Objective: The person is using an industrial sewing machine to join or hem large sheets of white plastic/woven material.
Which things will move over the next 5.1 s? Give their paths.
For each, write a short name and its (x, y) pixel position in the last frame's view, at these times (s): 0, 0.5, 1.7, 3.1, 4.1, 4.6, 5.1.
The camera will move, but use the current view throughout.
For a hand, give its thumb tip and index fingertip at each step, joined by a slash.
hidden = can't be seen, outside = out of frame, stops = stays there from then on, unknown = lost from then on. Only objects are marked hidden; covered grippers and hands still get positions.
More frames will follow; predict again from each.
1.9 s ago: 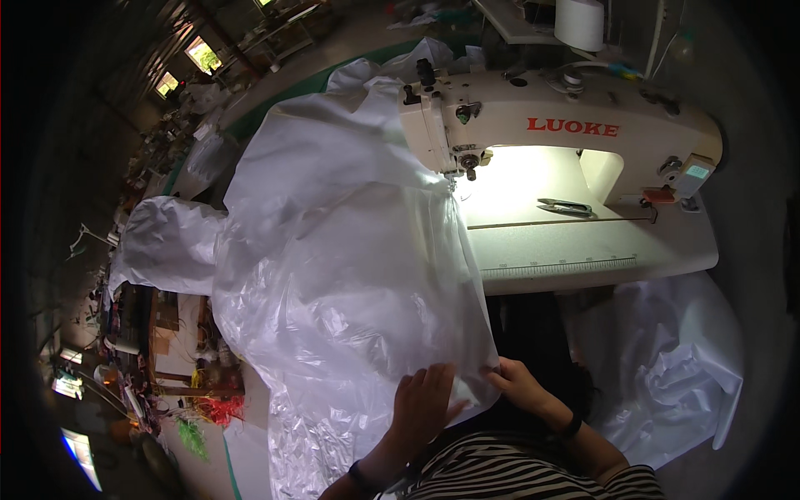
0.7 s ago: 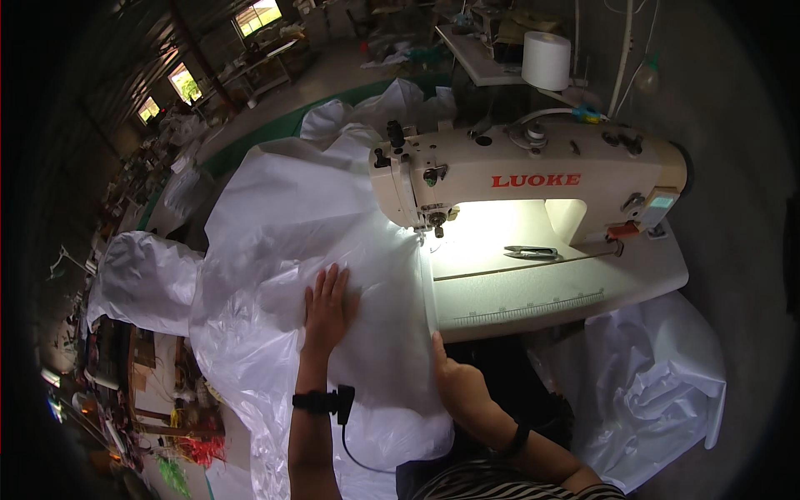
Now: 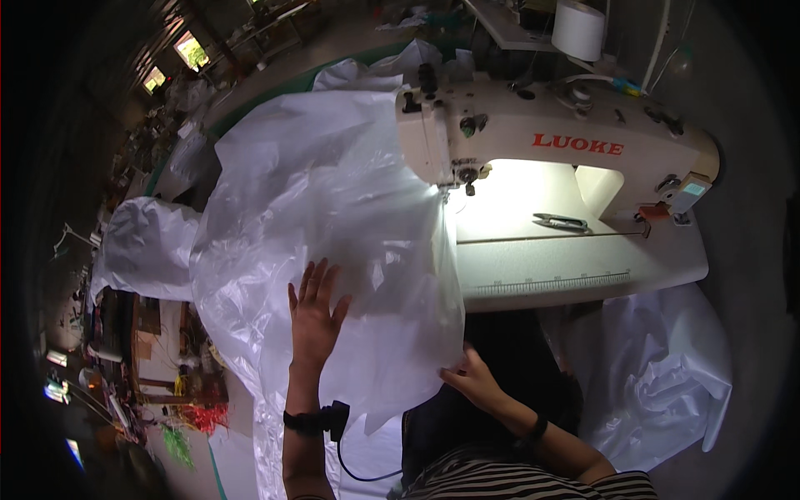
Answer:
large translucent white plastic sheet: (328, 256) (338, 270) (346, 271) (347, 271) (330, 255) stops
left hand: (347, 297)/(337, 267) (308, 286)/(302, 262) (376, 411)/(381, 401) (367, 428)/(365, 412) (331, 411)/(336, 391) (288, 370)/(287, 353) (251, 356)/(258, 357)
right hand: (439, 366)/(444, 342) (500, 419)/(489, 405) (505, 430)/(505, 427) (487, 381)/(502, 348) (457, 306)/(457, 272) (462, 345)/(466, 317) (458, 366)/(467, 360)

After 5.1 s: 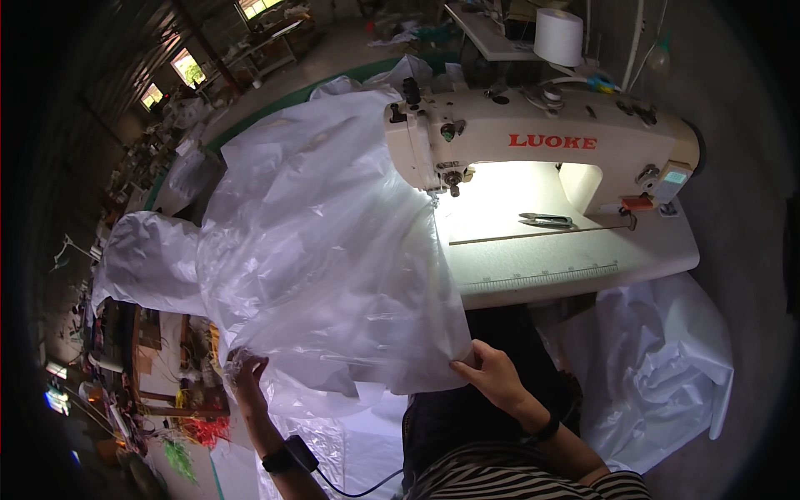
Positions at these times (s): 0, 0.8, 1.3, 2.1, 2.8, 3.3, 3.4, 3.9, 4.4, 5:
large translucent white plastic sheet: (331, 256) (331, 259) (329, 257) (312, 229) (311, 227) (308, 233) stops
left hand: (252, 361)/(259, 362) (470, 386)/(474, 379) (313, 366)/(323, 349) (319, 284)/(333, 282) (363, 271)/(366, 242) (432, 253)/(427, 250) (429, 249)/(425, 247) (436, 251)/(433, 248) (435, 241)/(424, 241) (422, 241)/(428, 232)
right hand: (454, 363)/(463, 358) (479, 355)/(478, 336) (464, 367)/(464, 336) (447, 258)/(449, 249) (458, 268)/(448, 255) (453, 261)/(450, 256) (449, 259)/(450, 255) (448, 248)/(453, 249) (449, 241)/(451, 239) (455, 245)/(445, 233)

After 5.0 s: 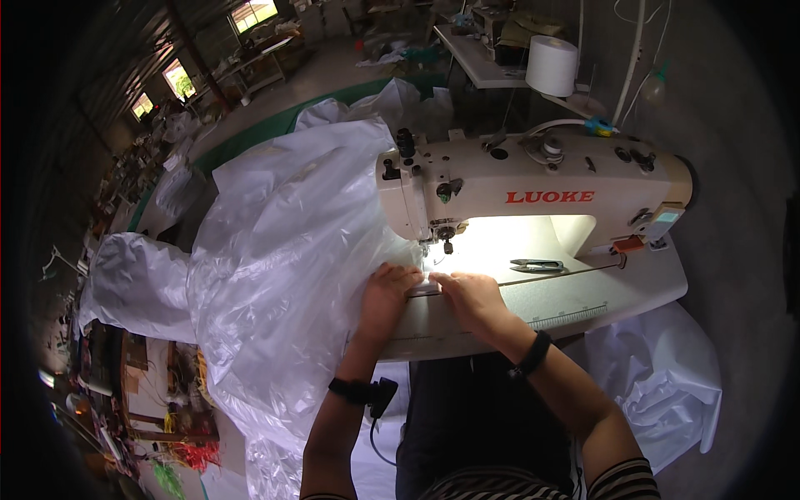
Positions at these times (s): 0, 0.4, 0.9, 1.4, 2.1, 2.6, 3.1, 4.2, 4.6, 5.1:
large translucent white plastic sheet: (294, 275) (293, 272) (292, 273) (298, 278) (283, 311) (292, 316) (299, 298) (308, 337) (317, 334) (324, 335)
left hand: (412, 287)/(419, 278) (413, 271)/(418, 261) (411, 262)/(418, 255) (281, 293)/(274, 268) (235, 422)/(232, 422) (247, 405)/(220, 378) (264, 300)/(259, 297) (197, 353)/(177, 332) (306, 353)/(297, 325) (324, 399)/(325, 374)
right hand: (446, 290)/(436, 278) (446, 276)/(437, 265) (444, 271)/(433, 255) (434, 323)/(425, 312) (393, 408)/(384, 392) (374, 426)/(371, 385) (369, 396)/(362, 388) (457, 432)/(452, 427) (462, 448)/(459, 434) (466, 455)/(459, 453)

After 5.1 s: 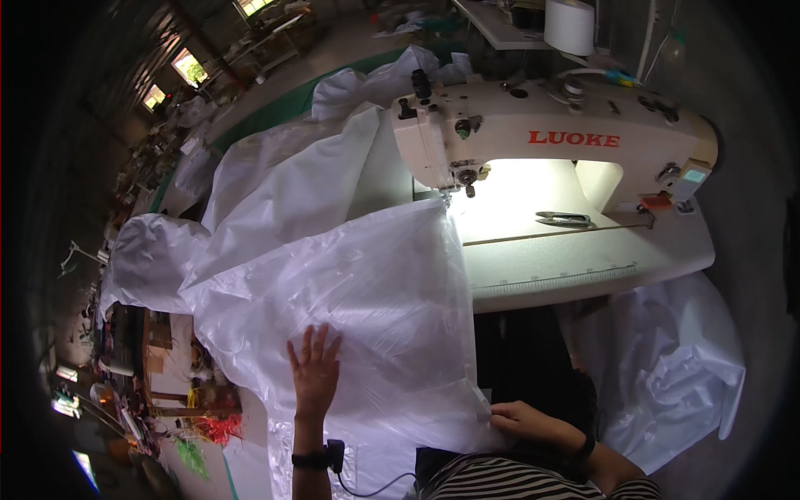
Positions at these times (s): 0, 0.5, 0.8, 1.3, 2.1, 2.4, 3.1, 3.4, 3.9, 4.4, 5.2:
large translucent white plastic sheet: (344, 294) (340, 293) (341, 300) (333, 316) (331, 340) (334, 350) (339, 334) (340, 328) (335, 314) (332, 305) (333, 300)
left hand: (343, 361)/(344, 334) (388, 406)/(392, 396) (450, 395)/(451, 381) outside outside (455, 492)/(459, 480) (460, 416)/(460, 414) (476, 423)/(477, 418) (490, 442)/(494, 436) (458, 293)/(460, 267) (458, 319)/(474, 303)
right hand: (487, 423)/(480, 421) (495, 440)/(502, 442) (491, 439)/(499, 438) (453, 450)/(443, 443) (462, 423)/(457, 402) (464, 424)/(480, 376) (485, 430)/(479, 420) (493, 419)/(486, 400) (497, 383)/(504, 351) (495, 393)/(497, 359) (509, 385)/(505, 355)

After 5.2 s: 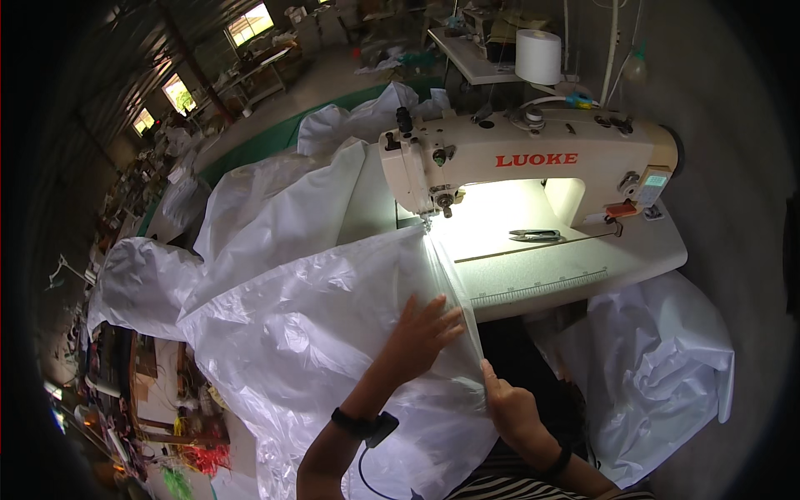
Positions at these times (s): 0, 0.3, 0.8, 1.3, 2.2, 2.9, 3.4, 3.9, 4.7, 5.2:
large translucent white plastic sheet: (325, 319) (324, 315) (325, 318) (327, 317) (332, 320) (327, 315) (317, 311) (328, 297) (312, 286) (314, 273)
left hand: (442, 334)/(456, 318) (437, 326)/(453, 306) (435, 324)/(450, 307) (436, 328)/(453, 308) (435, 311)/(454, 278) (448, 316)/(458, 291) (408, 329)/(410, 302) (355, 269)/(355, 244) (306, 341)/(284, 334) (316, 254)/(285, 241)
right hand: (496, 394)/(489, 365) (488, 393)/(489, 364) (494, 385)/(495, 357) (496, 384)/(498, 360) (500, 379)/(504, 353) (502, 383)/(500, 355) (474, 398)/(468, 367) (446, 343)/(443, 312) (448, 293)/(449, 268) (465, 294)/(459, 275)

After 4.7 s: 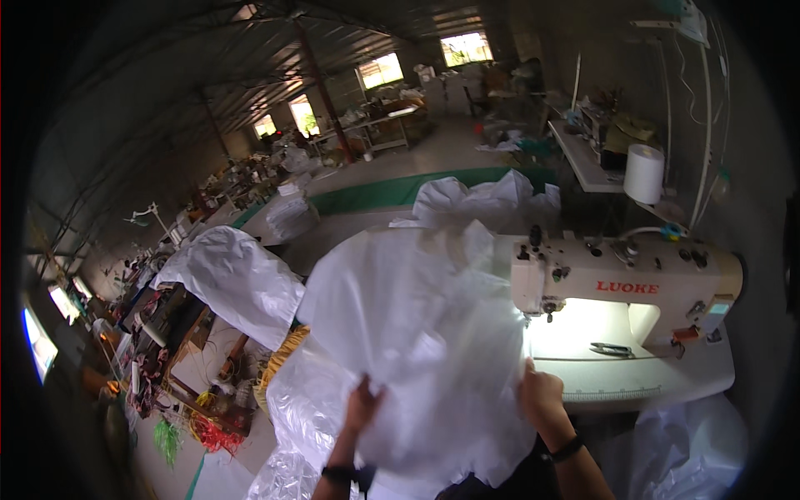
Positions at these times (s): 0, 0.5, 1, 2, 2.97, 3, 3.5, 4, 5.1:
large translucent white plastic sheet: (412, 344) (415, 333) (389, 380) (367, 448) (437, 373) (439, 374) (442, 380) (430, 389) (420, 415)
left hand: (388, 386)/(369, 374) (420, 317)/(396, 297) (237, 384)/(240, 369) (129, 321)/(127, 307) (397, 316)/(393, 295) (394, 318)/(391, 297) (398, 368)/(403, 351) (396, 460)/(398, 443) outside
right hand: (526, 382)/(532, 362) (538, 387)/(539, 369) (529, 393)/(537, 365) (491, 480)/(491, 459) (514, 481)/(526, 462) (506, 486)/(516, 469) (530, 497)/(534, 486) (504, 482)/(504, 472) outside

